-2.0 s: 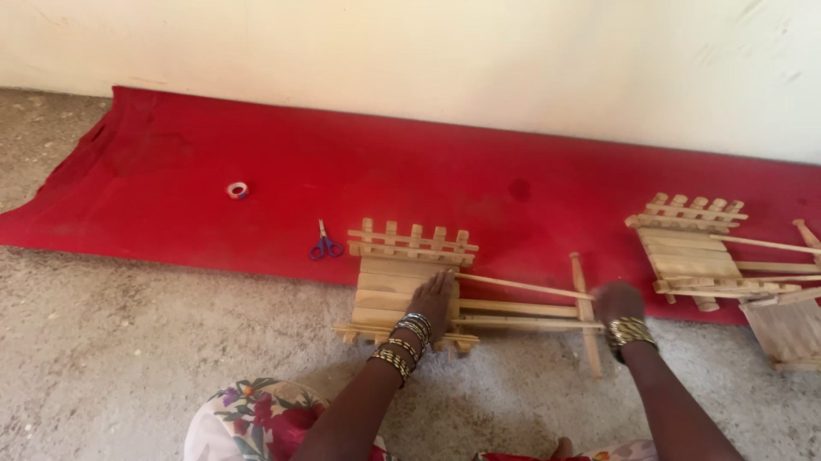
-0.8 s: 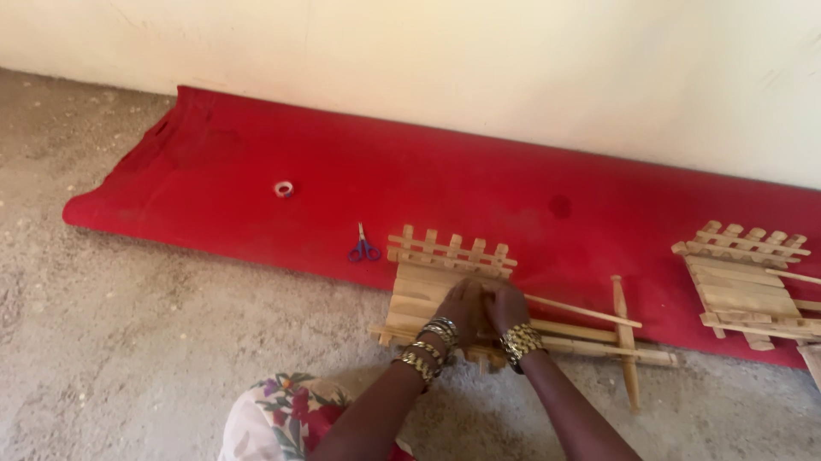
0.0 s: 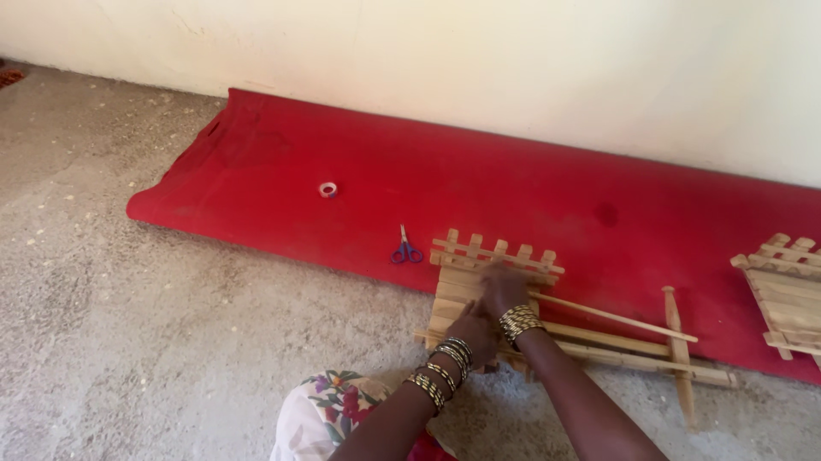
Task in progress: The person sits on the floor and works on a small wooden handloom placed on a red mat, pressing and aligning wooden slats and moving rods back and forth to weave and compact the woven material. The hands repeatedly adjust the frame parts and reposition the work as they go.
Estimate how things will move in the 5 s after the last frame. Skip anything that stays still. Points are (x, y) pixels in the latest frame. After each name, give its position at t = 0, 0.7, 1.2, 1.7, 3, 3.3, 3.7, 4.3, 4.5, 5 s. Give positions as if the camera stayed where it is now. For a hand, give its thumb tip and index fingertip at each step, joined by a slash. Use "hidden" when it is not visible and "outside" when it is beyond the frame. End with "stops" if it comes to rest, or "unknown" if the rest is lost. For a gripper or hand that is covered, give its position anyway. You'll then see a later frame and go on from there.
left hand: (497, 340)/(494, 339) (490, 336)/(480, 315) (506, 340)/(499, 332) (513, 340)/(503, 336) (470, 314)/(457, 296) (455, 312)/(439, 291) (450, 313)/(438, 273) (456, 315)/(461, 301) stops
right hand: (486, 278)/(482, 282) (488, 303)/(485, 307) (579, 347)/(576, 344) (601, 347)/(601, 352) (539, 310)/(531, 315) (507, 301)/(505, 303) (466, 269)/(467, 275) (524, 331)/(508, 331) (541, 333)/(533, 331) (521, 303)/(522, 304)

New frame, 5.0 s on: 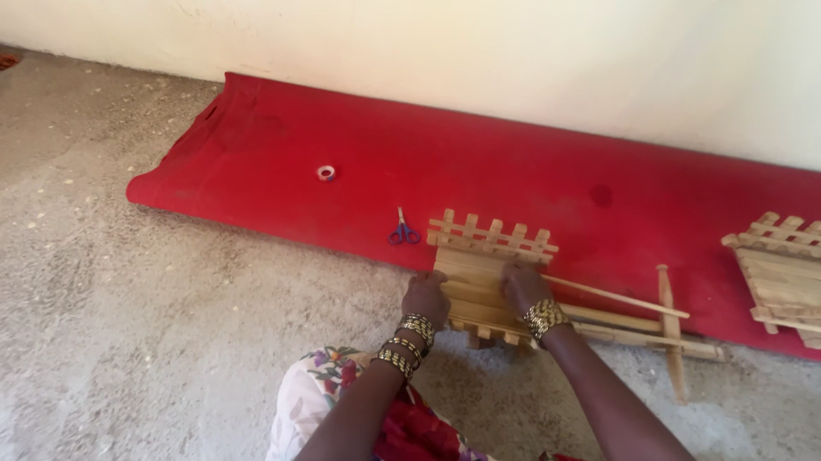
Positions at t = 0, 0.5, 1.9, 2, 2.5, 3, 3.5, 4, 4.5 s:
left hand: (442, 293)/(445, 280) (448, 300)/(449, 282) (441, 268)/(436, 246) (437, 261)/(437, 241) (461, 299)/(461, 296) (497, 309)/(496, 308) (495, 314)/(489, 316) (534, 330)/(534, 320) (533, 325)/(536, 317)
right hand: (503, 283)/(504, 284) (487, 282)/(487, 282) (449, 258)/(443, 267) (440, 281)/(444, 283) (525, 317)/(508, 317) (545, 337)/(542, 336) (501, 330)/(508, 336) (545, 325)/(553, 323) (597, 325)/(602, 338)

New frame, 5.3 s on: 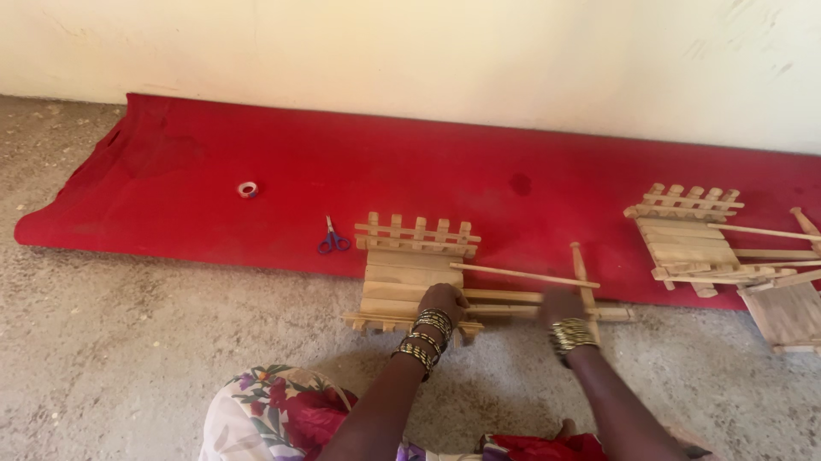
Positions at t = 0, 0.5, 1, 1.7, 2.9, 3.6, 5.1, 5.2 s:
right hand: (546, 298)/(548, 300) (497, 293)/(496, 294) (538, 271)/(540, 277) (458, 257)/(459, 261) (503, 309)/(502, 310) (477, 313)/(483, 312) (593, 299)/(590, 300) (591, 296)/(586, 298)

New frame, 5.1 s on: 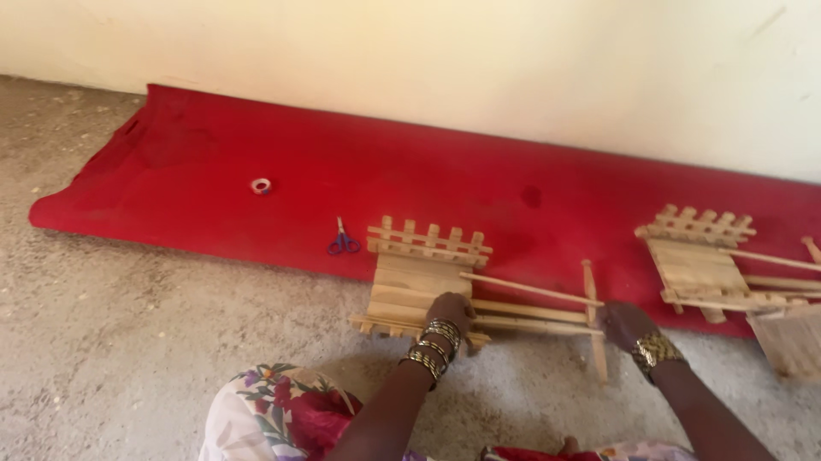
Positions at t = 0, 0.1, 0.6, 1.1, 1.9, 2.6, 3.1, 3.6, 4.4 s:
left hand: (466, 318)/(472, 315) (468, 323)/(473, 318) (425, 312)/(423, 300) (425, 314)/(425, 302) (419, 289)/(419, 282) (375, 238)/(376, 208) (375, 260)/(385, 227) (390, 266)/(395, 239) (391, 264)/(397, 237)
right hand: (599, 318)/(596, 319) (597, 315)/(592, 317) (470, 276)/(475, 279) (446, 242)/(443, 245) (383, 222)/(384, 229) (385, 223)/(387, 225) (449, 242)/(456, 244) (449, 245)/(451, 249) (417, 215)/(415, 218)

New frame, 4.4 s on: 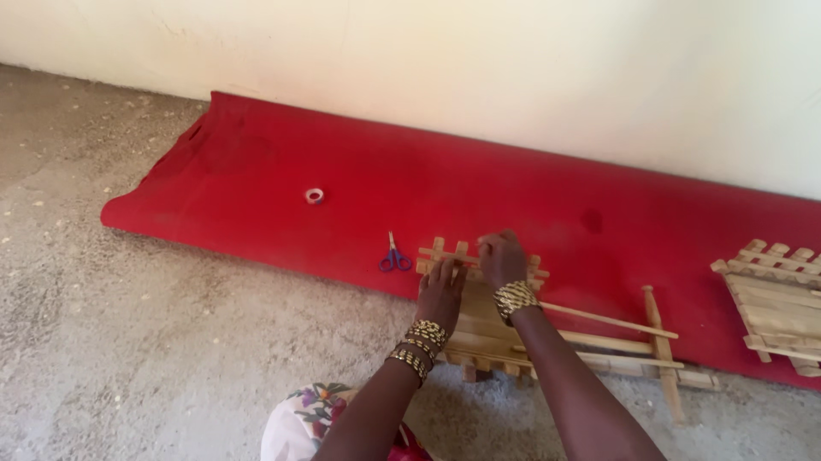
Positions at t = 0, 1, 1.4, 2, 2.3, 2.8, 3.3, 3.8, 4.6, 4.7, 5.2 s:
left hand: (455, 292)/(462, 265) (454, 290)/(453, 272) (450, 293)/(459, 268) (448, 300)/(459, 269) (449, 295)/(460, 267) (450, 294)/(462, 267) (473, 339)/(478, 307) (489, 344)/(493, 326) (420, 310)/(418, 276) (425, 310)/(417, 274) (469, 321)/(474, 302)
right hand: (485, 243)/(482, 246) (443, 238)/(440, 236) (480, 267)/(484, 259) (483, 279)/(484, 278) (507, 276)/(511, 281) (474, 293)/(472, 290) (483, 330)/(484, 329) (599, 346)/(605, 352) (450, 280)/(448, 283) (437, 280)/(435, 280) (542, 309)/(544, 316)

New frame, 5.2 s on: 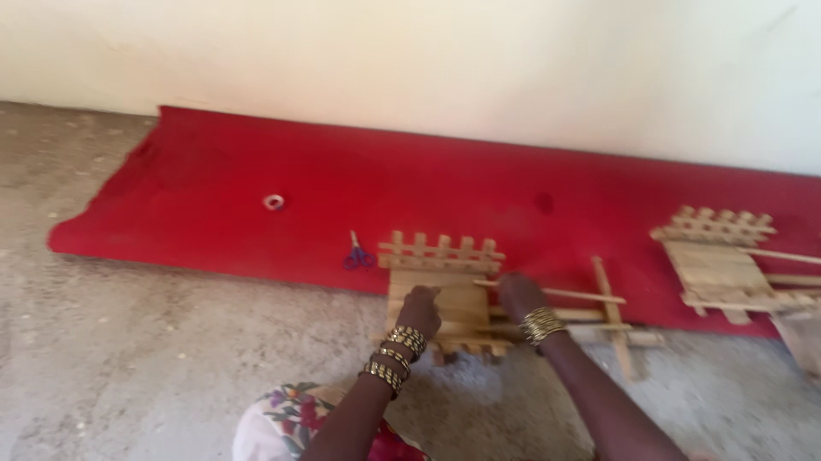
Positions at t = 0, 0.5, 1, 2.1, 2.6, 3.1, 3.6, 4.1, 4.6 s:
left hand: (436, 305)/(439, 287) (472, 324)/(476, 313) (472, 326)/(479, 322) (472, 323)/(477, 320) (472, 322)/(477, 318) (453, 317)/(453, 308) (415, 294)/(415, 288) (407, 288)/(405, 282) (463, 322)/(463, 318)
right hand: (504, 288)/(506, 293) (510, 329)/(513, 330) (566, 322)/(570, 327) (547, 288)/(554, 296) (545, 291)/(548, 294) (563, 319)/(572, 325) (448, 295)/(453, 295) (421, 327)/(427, 331) (513, 320)/(509, 321)

